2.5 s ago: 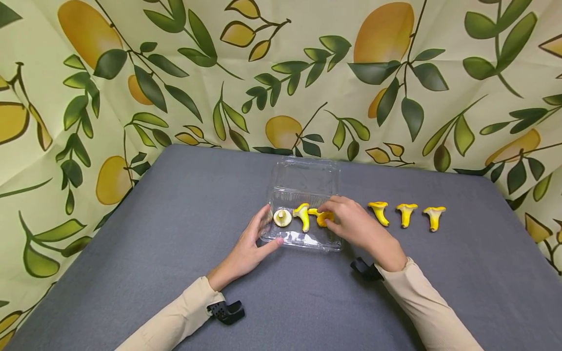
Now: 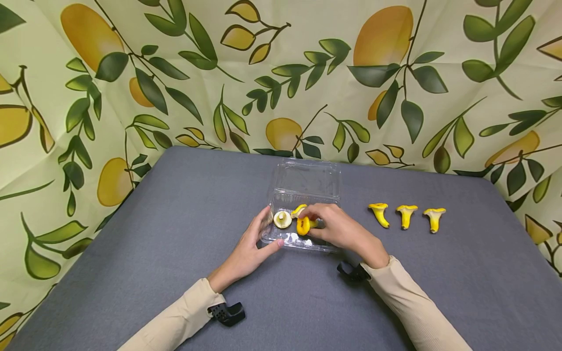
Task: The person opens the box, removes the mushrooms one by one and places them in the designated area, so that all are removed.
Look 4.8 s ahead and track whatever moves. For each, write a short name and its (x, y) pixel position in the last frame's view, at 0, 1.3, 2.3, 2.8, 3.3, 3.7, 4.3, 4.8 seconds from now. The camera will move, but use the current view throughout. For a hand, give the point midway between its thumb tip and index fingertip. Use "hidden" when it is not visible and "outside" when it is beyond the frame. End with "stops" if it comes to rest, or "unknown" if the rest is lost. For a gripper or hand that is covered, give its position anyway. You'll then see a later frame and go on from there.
yellow chanterelle mushroom: (306, 225) (316, 213) (335, 214) (347, 223) (358, 229) (368, 232) (376, 242) (382, 243)
right hand: (305, 228) (320, 215) (337, 218) (349, 226) (362, 233) (371, 237) (381, 247) (384, 249)

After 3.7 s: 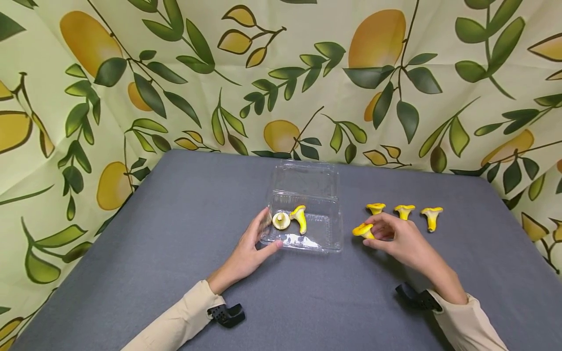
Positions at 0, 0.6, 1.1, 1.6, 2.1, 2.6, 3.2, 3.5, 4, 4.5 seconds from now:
yellow chanterelle mushroom: (365, 232) (374, 241) (380, 242) (383, 241) (384, 239) (383, 239) (370, 249) (373, 246) (383, 241) (383, 240)
right hand: (369, 236) (379, 246) (382, 248) (385, 244) (387, 241) (387, 238) (375, 243) (374, 245) (387, 238) (386, 237)

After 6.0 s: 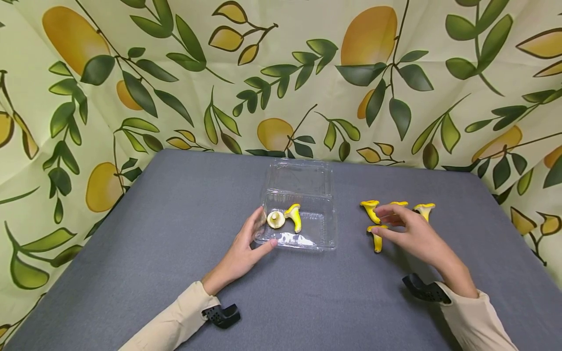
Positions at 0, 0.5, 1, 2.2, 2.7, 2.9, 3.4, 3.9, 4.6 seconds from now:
right hand: (377, 223) (365, 224) (341, 216) (301, 215) (296, 216) (294, 217) (294, 224) (294, 226) (301, 215)

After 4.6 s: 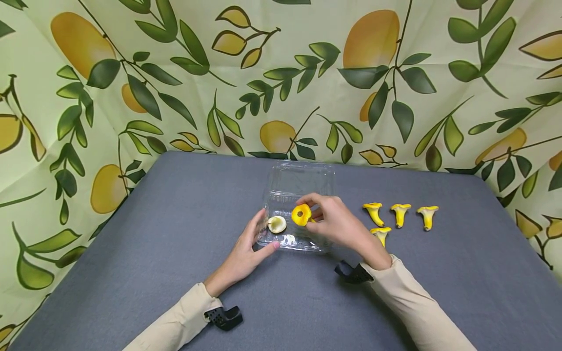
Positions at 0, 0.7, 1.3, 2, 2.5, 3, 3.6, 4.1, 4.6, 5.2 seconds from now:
yellow chanterelle mushroom: (303, 216) (323, 217) (345, 227) (373, 228) (400, 224) (409, 228) (411, 234) (407, 237) stops
right hand: (303, 217) (325, 217) (347, 228) (375, 230) (402, 223) (411, 226) (409, 231) stops

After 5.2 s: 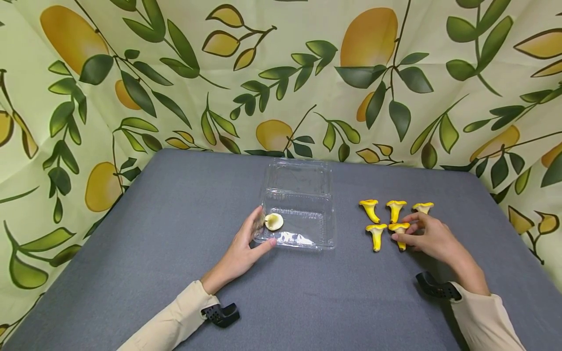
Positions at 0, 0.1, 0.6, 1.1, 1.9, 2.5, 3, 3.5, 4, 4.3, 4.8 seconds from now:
right hand: (403, 231) (404, 231) (407, 228) (409, 225) (390, 223) (372, 226) (349, 220) (323, 219) (301, 222) (292, 223) (278, 221)

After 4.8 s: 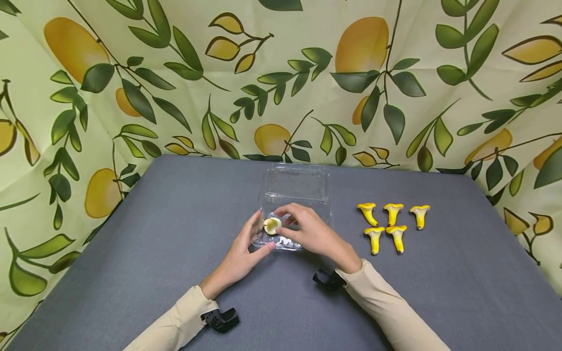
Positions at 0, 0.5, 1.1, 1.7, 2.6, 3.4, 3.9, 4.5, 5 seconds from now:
yellow chanterelle mushroom with pale underside: (272, 226) (272, 225) (273, 228) (284, 229) (289, 226) (297, 223) (307, 220) (325, 221) (346, 220)
right hand: (277, 224) (268, 225) (274, 232) (284, 228) (289, 228) (297, 225) (308, 221) (325, 221) (346, 222)

